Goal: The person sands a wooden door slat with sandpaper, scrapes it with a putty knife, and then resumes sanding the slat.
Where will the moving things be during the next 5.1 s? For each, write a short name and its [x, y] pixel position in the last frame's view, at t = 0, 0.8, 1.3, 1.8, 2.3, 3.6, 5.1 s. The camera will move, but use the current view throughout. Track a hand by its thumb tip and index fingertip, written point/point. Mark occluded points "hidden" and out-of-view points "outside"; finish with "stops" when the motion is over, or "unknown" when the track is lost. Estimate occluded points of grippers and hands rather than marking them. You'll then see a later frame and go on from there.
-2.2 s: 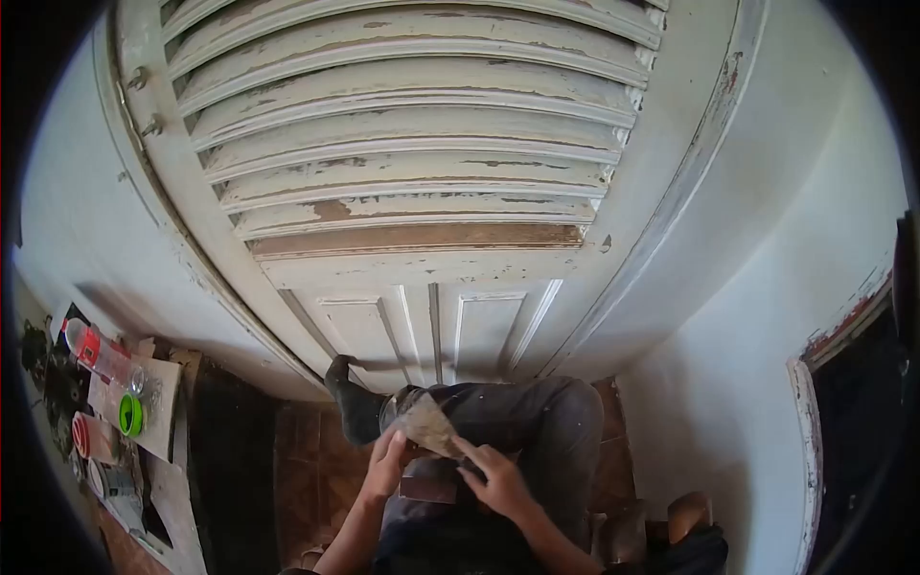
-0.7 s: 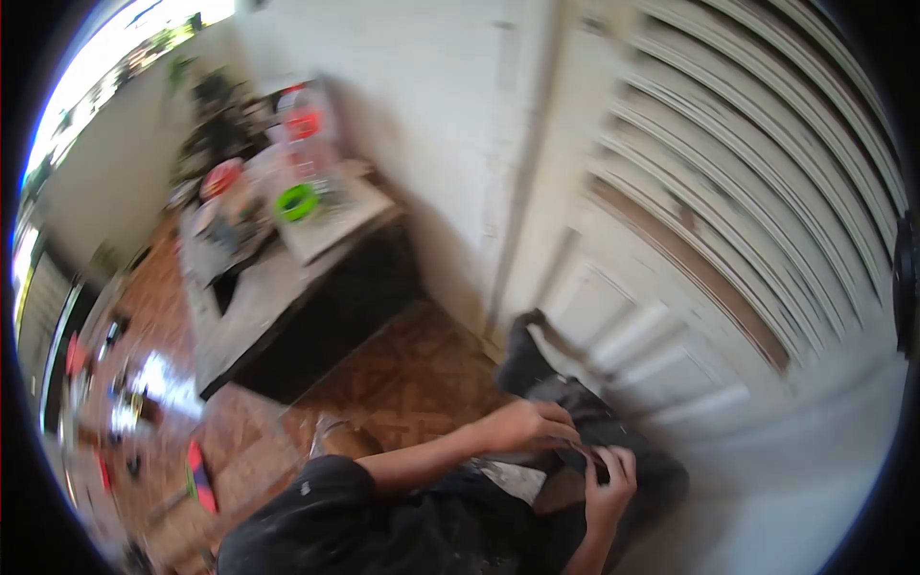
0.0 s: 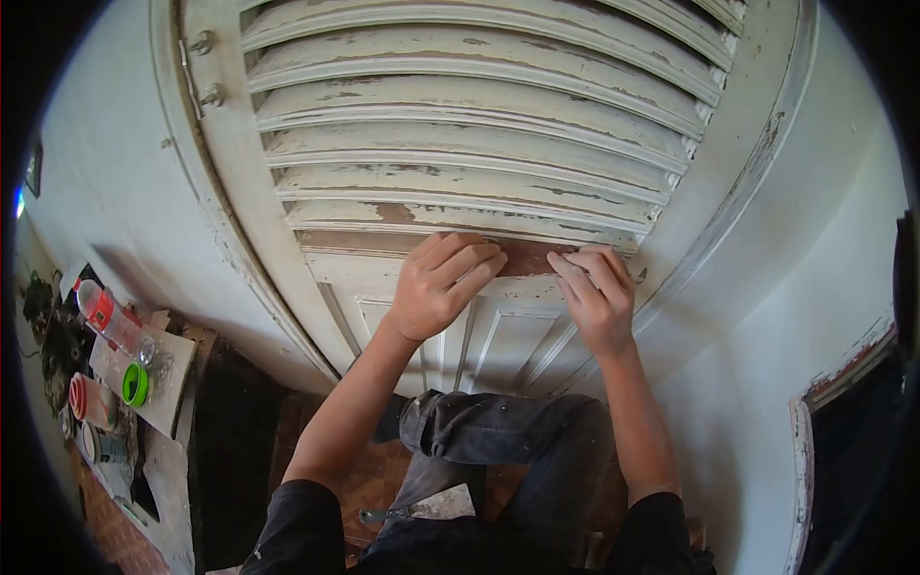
reddish-brown sandpaper: [528, 259] [535, 256] [572, 260] [505, 256] [646, 269] [512, 258] [488, 248]
left hand: [484, 275]/[500, 256] [482, 270]/[509, 243] [520, 264]/[546, 245] [452, 267]/[478, 240] [602, 280]/[626, 262] [462, 268]/[491, 240] [430, 251]/[462, 232]
right hand: [561, 269]/[556, 255] [562, 269]/[561, 248] [592, 268]/[592, 256] [525, 261]/[525, 252] [657, 277]/[656, 265] [536, 260]/[534, 254] [510, 250]/[517, 249]

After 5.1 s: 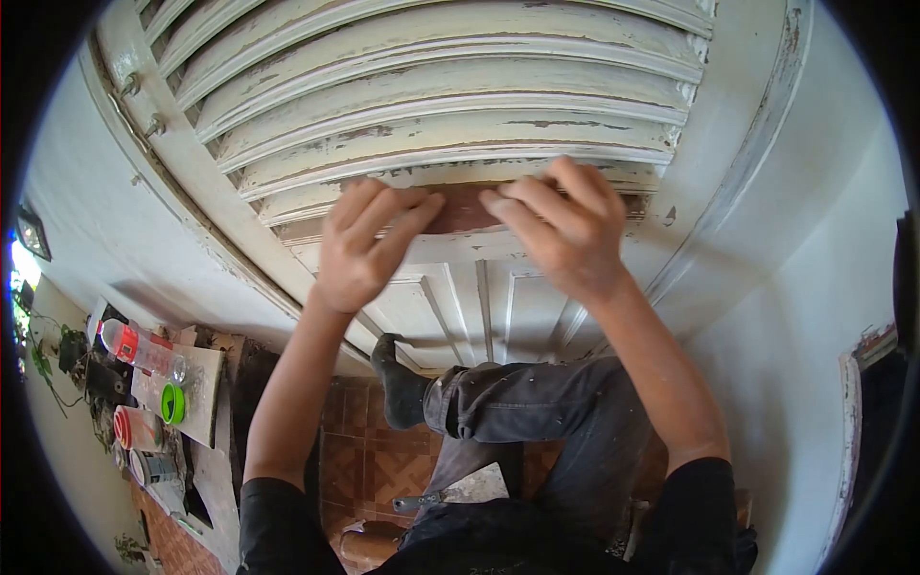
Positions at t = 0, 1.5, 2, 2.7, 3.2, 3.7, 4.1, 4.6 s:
reddish-brown sandpaper: [461, 208] [746, 353] [654, 387] [656, 383] [636, 408] [358, 429] [348, 441] [361, 440]
left hand: [405, 223]/[432, 194] [511, 367]/[533, 348] [626, 265]/[662, 217] [660, 197]/[715, 142] [645, 389]/[693, 356] [352, 437]/[349, 440] [334, 449]/[335, 454] [347, 449]/[344, 453]
right hand: [498, 206]/[505, 204] [736, 365]/[741, 365] [646, 393]/[653, 394] [646, 391]/[652, 395] [630, 403]/[638, 405] [452, 511]/[446, 496] outside outside

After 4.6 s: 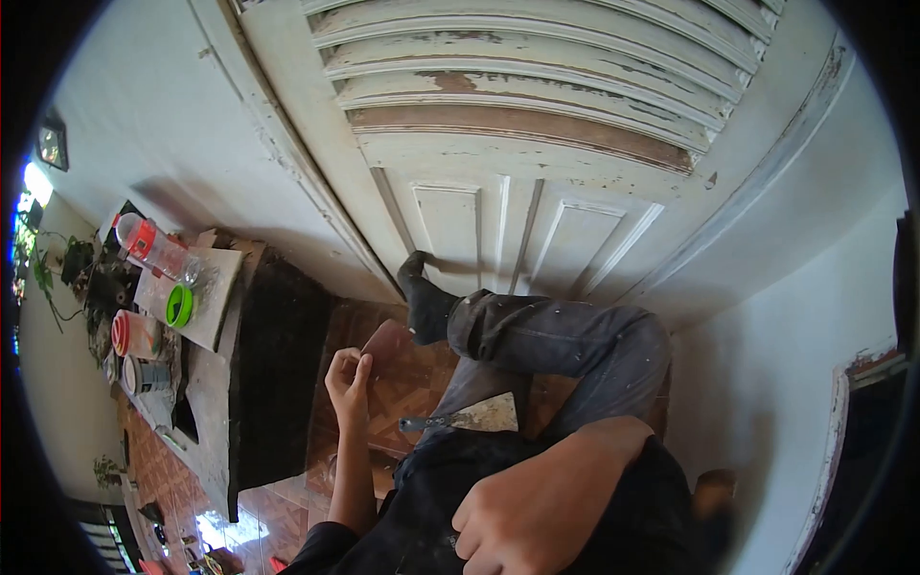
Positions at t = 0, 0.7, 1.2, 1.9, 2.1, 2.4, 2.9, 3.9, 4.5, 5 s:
reddish-brown sandpaper: [384, 346] [424, 333] [493, 361] [493, 386] [505, 386] [545, 329] [628, 186] [635, 145] [651, 151] [652, 149]
left hand: [367, 354]/[363, 359] [403, 338]/[401, 341] [476, 377]/[472, 365] [484, 396]/[486, 376] [477, 385]/[485, 368] [489, 395]/[500, 382] [585, 201]/[605, 173] [589, 154]/[614, 123] [599, 158]/[620, 126] [600, 148]/[618, 120]
right hand: outside/[499, 563] outside [514, 385]/[515, 347] [507, 397]/[505, 383] [512, 395]/[513, 384] [527, 397]/[530, 384] [653, 199]/[653, 183] [666, 161]/[662, 133] [683, 168]/[683, 144] [687, 170]/[687, 142]

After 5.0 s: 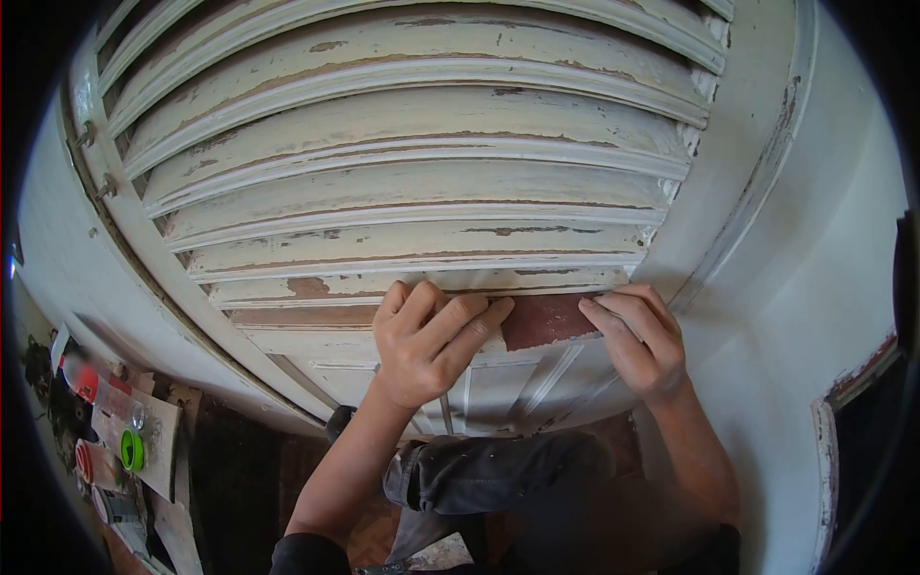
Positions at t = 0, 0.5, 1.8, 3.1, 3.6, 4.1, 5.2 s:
reddish-brown sandpaper: [548, 319] [483, 321] [454, 324] [408, 374] [386, 331] [367, 336] [483, 322]
left hand: [483, 334]/[499, 297] [420, 329]/[438, 296] [392, 321]/[410, 298] [351, 394]/[363, 372] [330, 356]/[337, 314] [304, 349]/[314, 321] [415, 340]/[434, 305]
right hand: [598, 325]/[594, 298] [541, 327]/[536, 306] [510, 329]/[502, 310] [466, 365]/[452, 340] [457, 333]/[440, 306] [434, 326]/[421, 308] [533, 317]/[526, 312]

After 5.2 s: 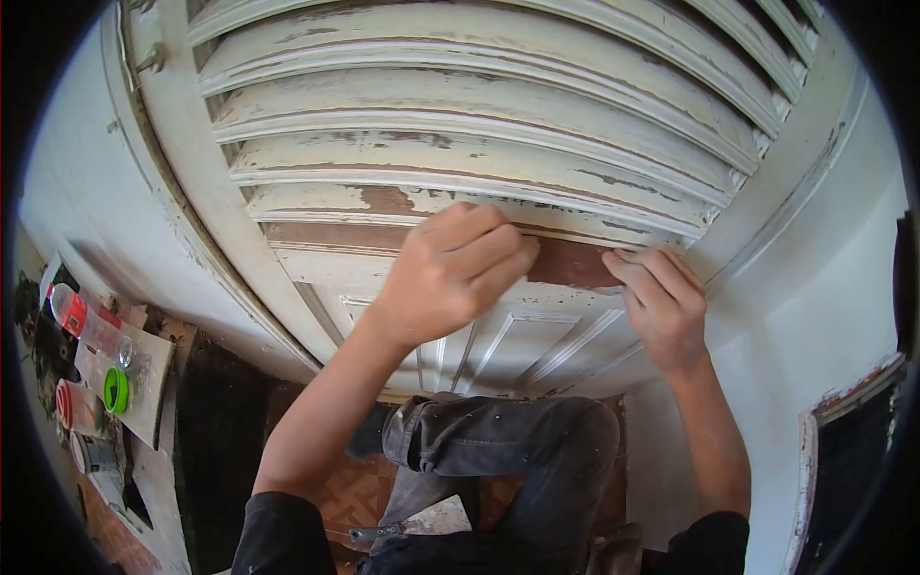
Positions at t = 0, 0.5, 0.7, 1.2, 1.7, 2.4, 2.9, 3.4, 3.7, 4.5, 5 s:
reddish-brown sandpaper: [572, 264] [475, 292] [529, 409] [322, 439] [305, 463] [415, 450] [319, 332] [320, 315] [310, 316] [317, 305] [317, 317]
metal putty knife with dark handle: [421, 523] [421, 523] [421, 523] [421, 523] [416, 517] [474, 451] [349, 287] [339, 269] [326, 270] [333, 262] [342, 273]
left hand: [499, 275]/[533, 238] [401, 298]/[431, 273] [489, 410]/[500, 396] [312, 430]/[305, 425] [303, 441]/[299, 430] [436, 443]/[440, 427] [278, 283]/[293, 259] [272, 269]/[288, 246] [266, 270]/[283, 248] [279, 261]/[296, 240] [277, 267]/[297, 241]
right hand: [612, 268]/[612, 261] [542, 295]/[538, 280] [554, 412]/[556, 387] [410, 537]/[398, 513] [409, 529]/[396, 507] [491, 505]/[494, 462] [381, 350]/[342, 286] [351, 327]/[314, 261] [335, 328]/[304, 262] [355, 321]/[308, 257] [361, 338]/[318, 273]

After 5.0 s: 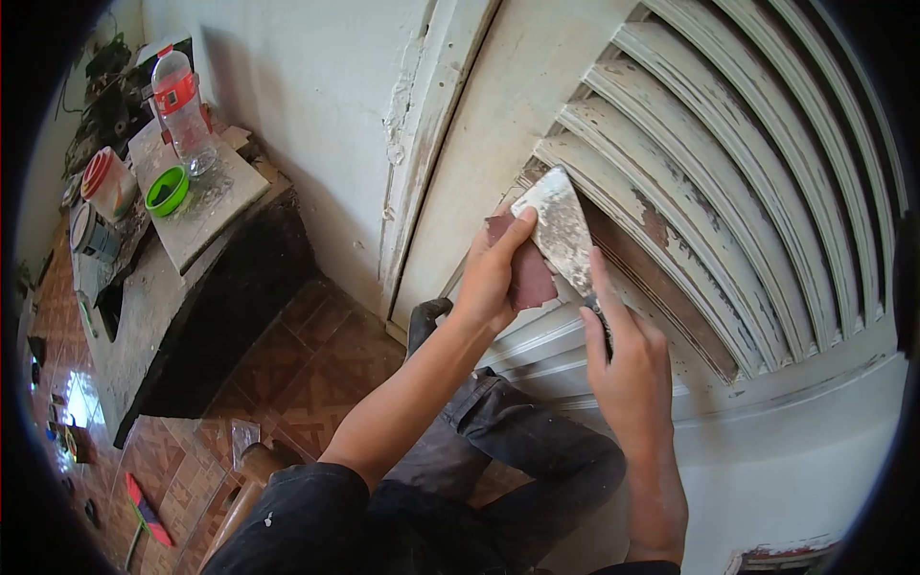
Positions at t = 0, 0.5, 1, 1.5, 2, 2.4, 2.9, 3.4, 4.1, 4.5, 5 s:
reddish-brown sandpaper: [526, 267] [572, 314] [597, 327] [545, 275] [609, 333] [607, 332] [567, 297] [570, 302] [597, 328] [615, 340] [594, 327]
metal putty knife with dark handle: [568, 247] [627, 293] [642, 304] [586, 240] [651, 303] [648, 301] [610, 262] [612, 266] [642, 299] [657, 317] [640, 294]
left hand: [529, 206]/[540, 194] [592, 258]/[591, 258] [608, 266]/[612, 267] [541, 211]/[543, 203] [614, 270]/[617, 267] [615, 268]/[615, 260] [567, 228]/[565, 221] [578, 237]/[572, 228] [610, 265]/[610, 264] [628, 277]/[629, 280] [606, 260]/[598, 258]
right hand: [580, 313]/[594, 245] [643, 360]/[653, 307] [656, 374]/[663, 321] [634, 304]/[624, 251] [673, 366]/[676, 313] [667, 367]/[669, 312] [648, 334]/[639, 274] [654, 336]/[645, 271] [669, 368]/[670, 308] [677, 381]/[684, 324] [663, 361]/[667, 305]

